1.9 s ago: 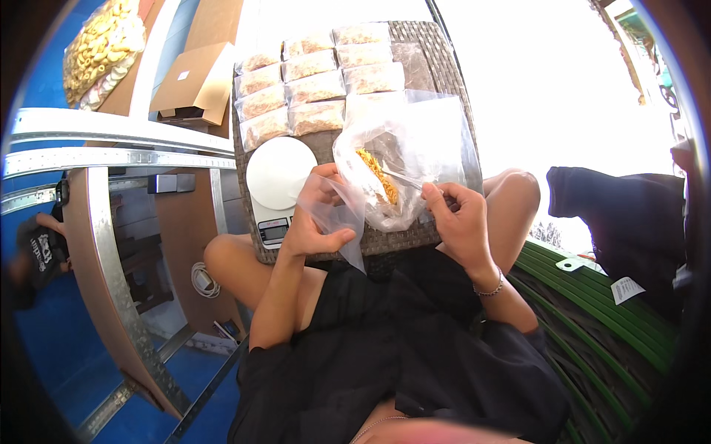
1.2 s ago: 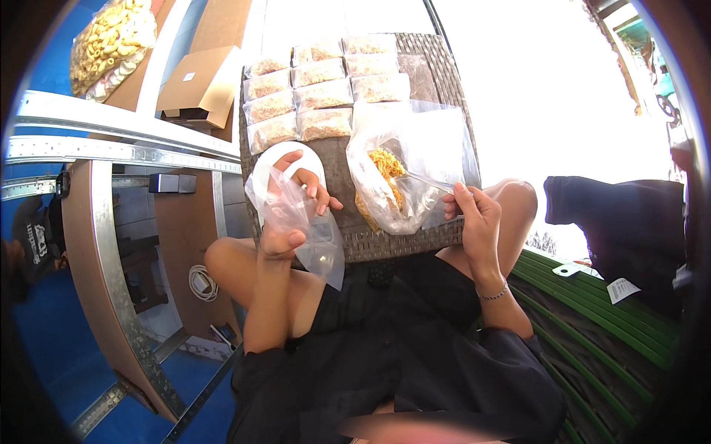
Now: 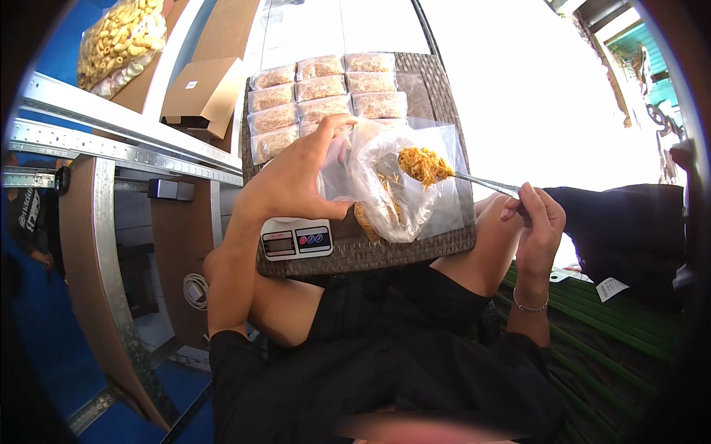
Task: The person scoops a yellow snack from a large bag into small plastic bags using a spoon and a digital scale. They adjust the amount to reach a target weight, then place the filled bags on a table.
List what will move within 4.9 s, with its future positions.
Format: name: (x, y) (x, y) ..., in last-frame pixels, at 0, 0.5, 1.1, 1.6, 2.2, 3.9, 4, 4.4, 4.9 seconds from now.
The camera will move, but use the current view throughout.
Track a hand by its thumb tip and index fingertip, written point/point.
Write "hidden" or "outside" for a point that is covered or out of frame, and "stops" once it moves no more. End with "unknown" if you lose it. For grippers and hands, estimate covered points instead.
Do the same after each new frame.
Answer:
metal spoon: (471, 179) (475, 179) (448, 157) (328, 147) (278, 158) (485, 151) (478, 160) (412, 155) (405, 172)
small clear plastic bag: (338, 172) (333, 167) (349, 170) (322, 156) (277, 157) (273, 134) (282, 134) (312, 246) (342, 242)
left hand: (343, 201)/(351, 122) (334, 200)/(350, 119) (351, 197)/(368, 118) (330, 189)/(327, 114) (298, 184)/(279, 114) (246, 127)/(298, 130) (251, 131)/(305, 135) (280, 235)/(335, 229) (307, 241)/(355, 234)
right hand: (528, 186)/(510, 205) (535, 182)/(518, 203) (519, 145)/(501, 169) (344, 140)/(358, 149) (287, 140)/(312, 154) (546, 140)/(530, 148) (537, 148)/(522, 157) (435, 169)/(434, 164) (432, 172)/(431, 170)

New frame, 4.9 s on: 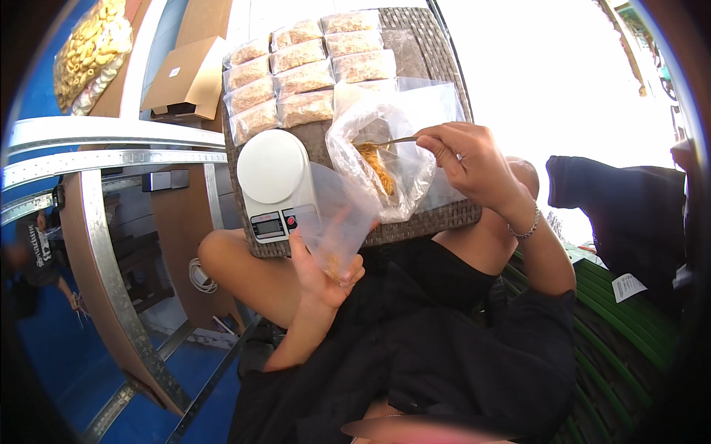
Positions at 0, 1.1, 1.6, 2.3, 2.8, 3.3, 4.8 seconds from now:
metal spoon: (394, 141) (404, 160) (394, 161) (416, 153) (448, 142) (467, 127) (257, 125)
small clear plastic bag: (334, 219) (344, 207) (337, 211) (297, 215) (277, 165) (285, 166) (269, 148)
left hand: (296, 221)/(349, 208) (301, 211)/(346, 189) (303, 216)/(340, 193) (241, 205)/(275, 194) (220, 162)/(248, 149) (243, 151)/(266, 147) (240, 154)/(261, 142)
right hand: (425, 139)/(424, 136) (434, 146)/(426, 166) (422, 154)/(413, 175) (461, 147)/(453, 175) (503, 140)/(485, 157) (544, 121)/(518, 140) (273, 89)/(302, 100)

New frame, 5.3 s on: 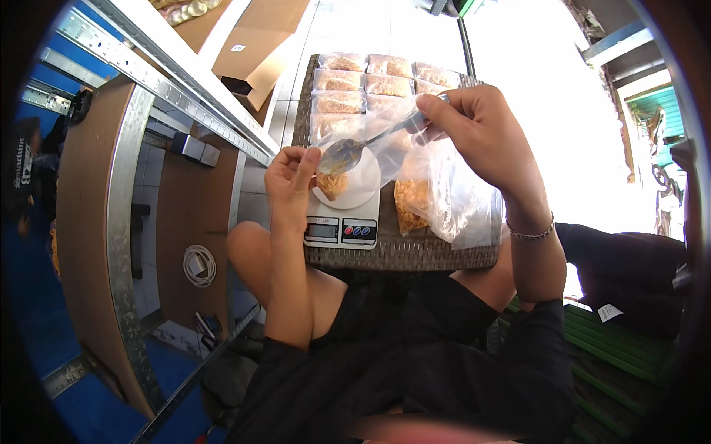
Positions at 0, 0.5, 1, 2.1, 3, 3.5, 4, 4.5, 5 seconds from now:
metal spoon: (379, 137) (376, 139) (375, 134) (416, 123) (528, 161) (451, 186) (504, 152) (511, 156) (480, 194)
large clear bag of yellow snack: (437, 193) (437, 193) (437, 193) (437, 193) (437, 193) (439, 184) (432, 163) (433, 162) (426, 162)
left hand: (313, 150)/(310, 152) (284, 154)/(279, 152) (305, 158)/(299, 158) (305, 162)/(297, 157) (412, 223)/(396, 203) (419, 210)/(416, 203) (385, 211)/(399, 185) (405, 155)/(449, 148) (395, 149)/(437, 131)
right hand: (420, 103)/(416, 124) (398, 111)/(406, 129) (402, 114)/(406, 126) (452, 102)/(454, 121) (576, 165)/(559, 170) (485, 189)/(477, 191) (516, 164)/(512, 162) (537, 170)/(531, 172) (491, 215)/(495, 215)

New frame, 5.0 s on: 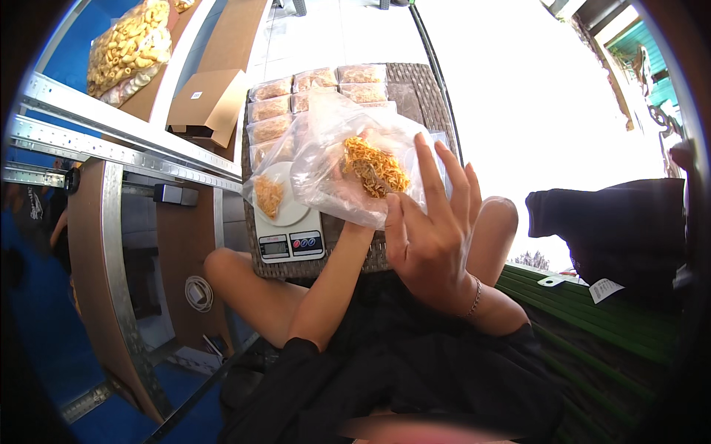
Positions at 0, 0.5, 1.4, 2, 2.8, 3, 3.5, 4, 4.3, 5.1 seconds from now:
metal spoon: (383, 186) (381, 182) (377, 165) (375, 145) (341, 170) (367, 183) (378, 129) (368, 128) (380, 143) (373, 203)
large clear bag of yellow snack: (361, 163) (366, 157) (366, 157) (370, 149) (355, 155) (358, 157) (373, 154) (375, 143) (377, 152) (356, 162)
left hand: (325, 159)/(364, 129) (333, 156)/(371, 132) (334, 152)/(370, 132) (324, 150)/(356, 130) (318, 148)/(357, 136) (315, 150)/(351, 138) (317, 149)/(351, 137) (324, 146)/(357, 137) (315, 148)/(351, 133) (321, 145)/(352, 130)
right hand: (400, 206)/(410, 205) (401, 209)/(404, 205) (395, 191)/(399, 183) (404, 173)/(405, 160) (369, 203)/(369, 186) (374, 193)/(377, 174) (399, 179)/(401, 164) (403, 166)/(403, 153) (402, 184)/(406, 177) (380, 205)/(382, 190)

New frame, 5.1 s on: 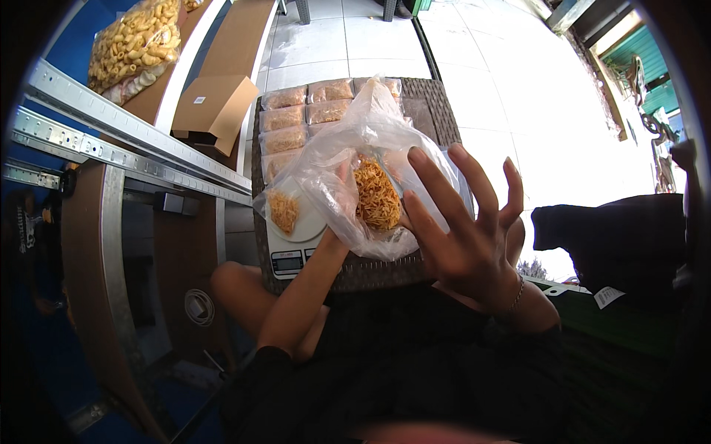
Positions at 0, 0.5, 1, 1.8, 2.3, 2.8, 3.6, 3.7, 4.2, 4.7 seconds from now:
metal spoon: (404, 222) (416, 231) (433, 209) (439, 211) (441, 213) (438, 204) (438, 210) (438, 210) (446, 214) (446, 206)
small clear plastic bag: (288, 198) (288, 198) (288, 198) (288, 198) (288, 198) (288, 198) (288, 198) (288, 198) (288, 198) (327, 153)
large clear bag of yellow snack: (372, 178) (374, 180) (397, 169) (392, 184) (404, 169) (404, 170) (410, 176) stops
left hand: (339, 159)/(370, 145) (338, 172)/(362, 158) (344, 170)/(359, 155) (341, 173)/(364, 158) (357, 163)/(372, 152) (359, 161)/(377, 153) (386, 203)/(371, 167) (385, 204)/(372, 166) (365, 202)/(367, 169) (337, 156)/(338, 150)
right hand: (410, 224)/(415, 209) (435, 237)/(437, 223) (465, 234)/(465, 237) (462, 241)/(466, 244) (462, 208)/(453, 215) (462, 203)/(448, 202) (456, 205)/(444, 205) (457, 206)/(444, 206) (466, 207)/(454, 208) (482, 207)/(468, 207)

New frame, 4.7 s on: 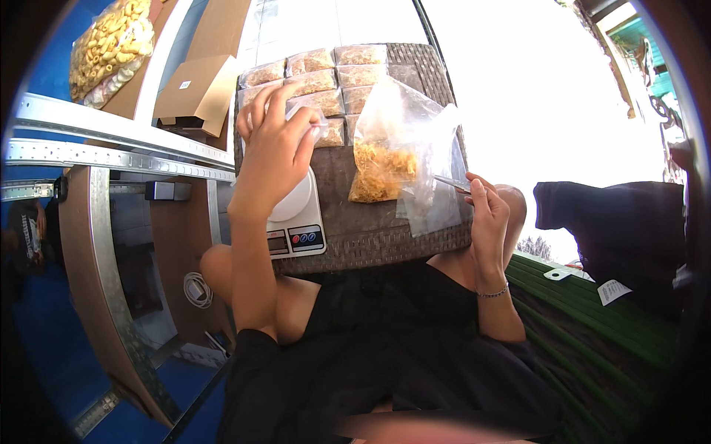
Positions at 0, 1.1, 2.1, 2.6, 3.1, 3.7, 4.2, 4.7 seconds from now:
metal spoon: (439, 179) (457, 175) (516, 168) (507, 158) (435, 145) (433, 139) (429, 135) (424, 130)
small clear plastic bag: (306, 128) (314, 170) (328, 160) (318, 165) (312, 174) (307, 174) (304, 172) (298, 170)
left hand: (312, 131)/(314, 124) (310, 196)/(301, 130) (343, 164)/(339, 132) (347, 151)/(329, 113) (332, 119)/(336, 136) (329, 132)/(328, 144) (317, 141)/(318, 145) (297, 147)/(301, 146)
right hand: (478, 181)/(464, 180) (502, 180)/(489, 176) (561, 179)/(547, 172) (563, 164)/(545, 156) (493, 135)/(474, 132) (490, 129)/(471, 125) (487, 123)/(467, 119) (481, 117)/(461, 115)

